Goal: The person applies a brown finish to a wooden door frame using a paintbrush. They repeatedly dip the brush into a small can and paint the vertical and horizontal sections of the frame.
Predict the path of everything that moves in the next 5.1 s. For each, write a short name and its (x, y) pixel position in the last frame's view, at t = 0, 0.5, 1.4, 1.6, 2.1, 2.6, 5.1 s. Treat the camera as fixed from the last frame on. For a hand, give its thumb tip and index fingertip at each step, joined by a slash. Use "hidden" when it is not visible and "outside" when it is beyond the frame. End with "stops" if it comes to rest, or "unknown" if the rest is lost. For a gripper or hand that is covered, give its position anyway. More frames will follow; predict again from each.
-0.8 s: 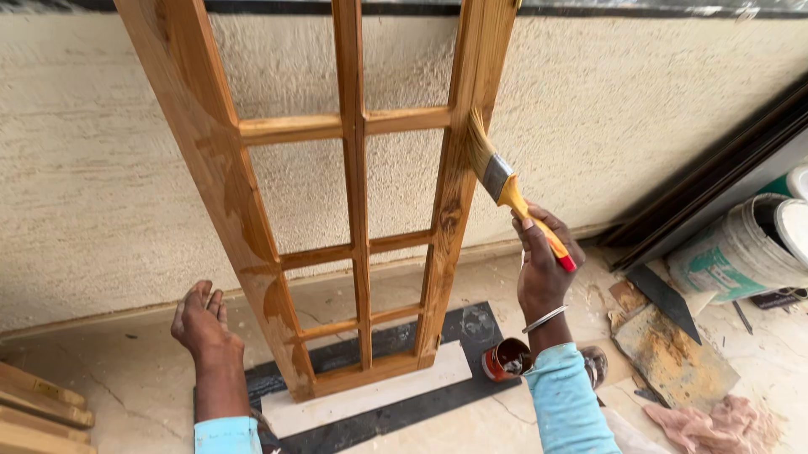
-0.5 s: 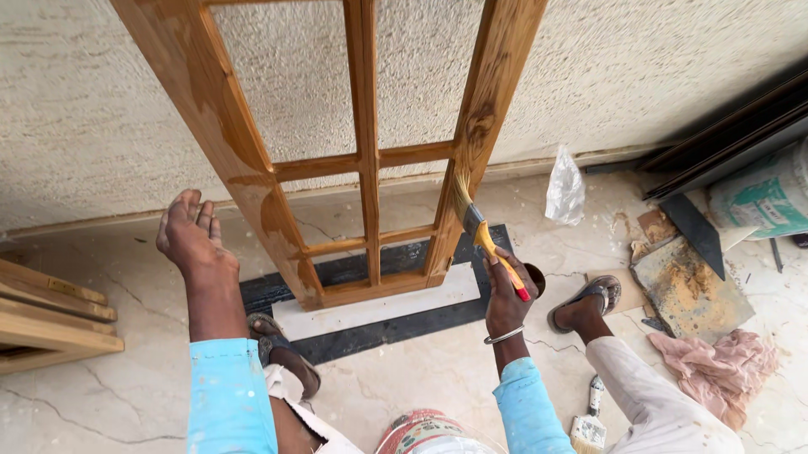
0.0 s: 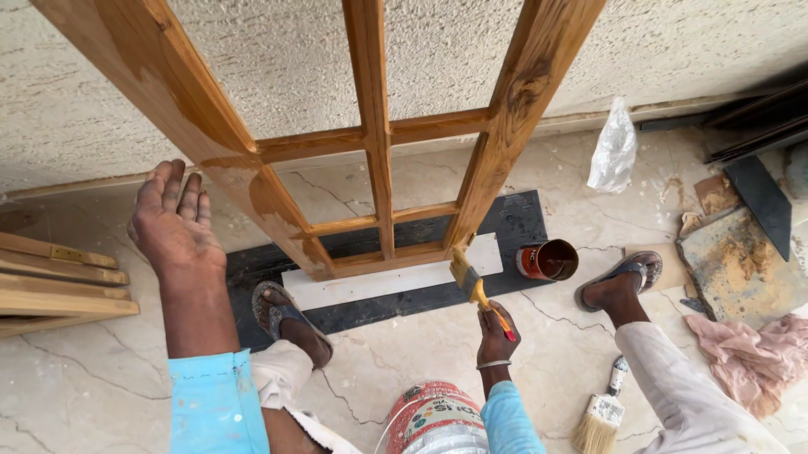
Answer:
yellow-handled paintbrush with red tip: (478, 290) (593, 135) hidden hidden (522, 272) hidden hidden
left hand: (152, 174)/(168, 160) (155, 182)/(170, 169) (183, 179)/(204, 176) (172, 183)/(191, 178) (157, 200)/(175, 187) (168, 193)/(186, 183) unknown
right hand: (489, 299)/(491, 292) (618, 167)/(619, 153) unknown

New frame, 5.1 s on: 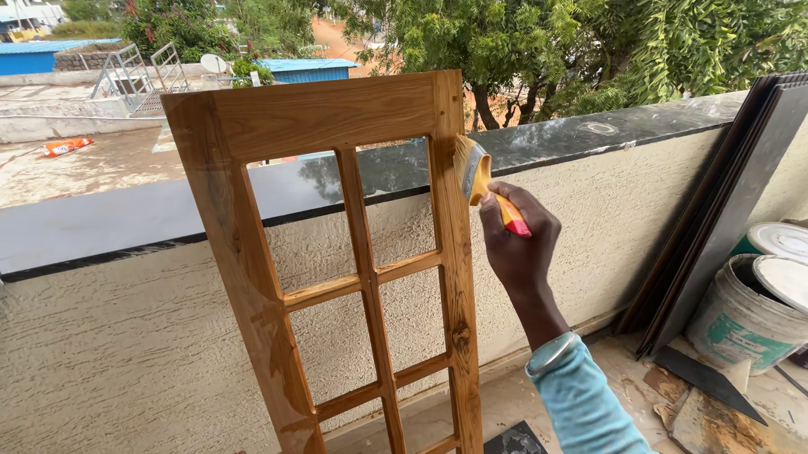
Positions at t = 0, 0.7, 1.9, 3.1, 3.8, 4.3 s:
yellow-handled paintbrush with red tip: (482, 184) (465, 261) outside outside outside outside
right hand: (491, 186)/(496, 174) (469, 277)/(474, 267) outside outside outside outside

